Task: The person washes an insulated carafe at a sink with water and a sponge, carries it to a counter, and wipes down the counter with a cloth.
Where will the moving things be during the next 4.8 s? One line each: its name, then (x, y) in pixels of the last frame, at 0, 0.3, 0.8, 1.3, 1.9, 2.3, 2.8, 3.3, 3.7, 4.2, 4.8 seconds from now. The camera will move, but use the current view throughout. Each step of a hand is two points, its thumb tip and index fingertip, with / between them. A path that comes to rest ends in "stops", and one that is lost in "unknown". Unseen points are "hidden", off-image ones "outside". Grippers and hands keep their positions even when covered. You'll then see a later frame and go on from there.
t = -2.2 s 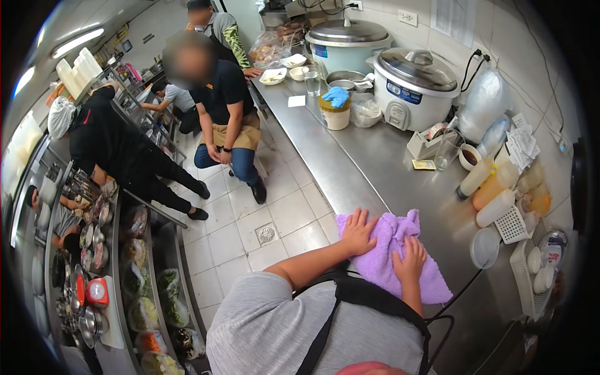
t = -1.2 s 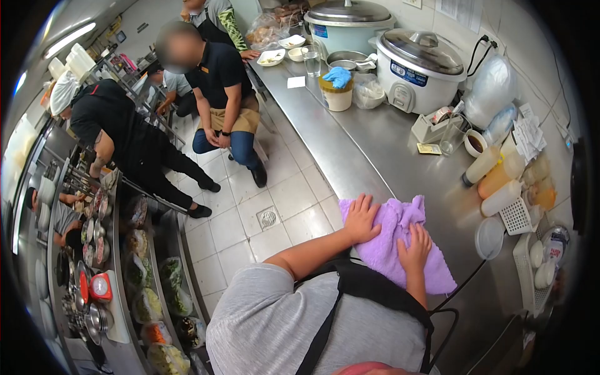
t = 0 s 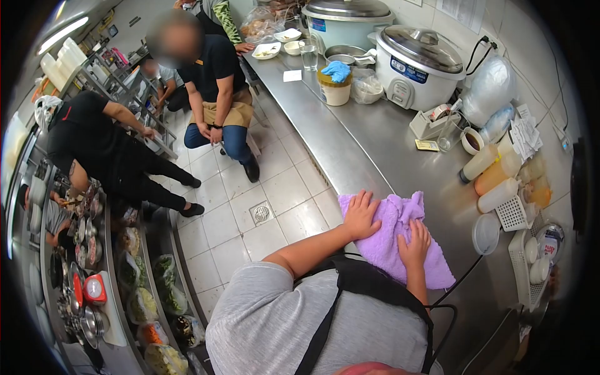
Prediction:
purple cloth: (392, 234) (392, 234) (392, 234) (392, 234) (392, 234) (392, 234) (392, 234) (392, 234) (406, 247) (414, 260) (412, 258)
left hand: (378, 221)/(378, 200) (378, 221)/(378, 200) (378, 221)/(378, 201) (378, 222)/(379, 200) (378, 222)/(380, 200) (378, 222)/(379, 201) (377, 222)/(379, 201) (377, 222)/(379, 201) (378, 222)/(379, 202) (397, 230)/(403, 207) (408, 252)/(421, 233)

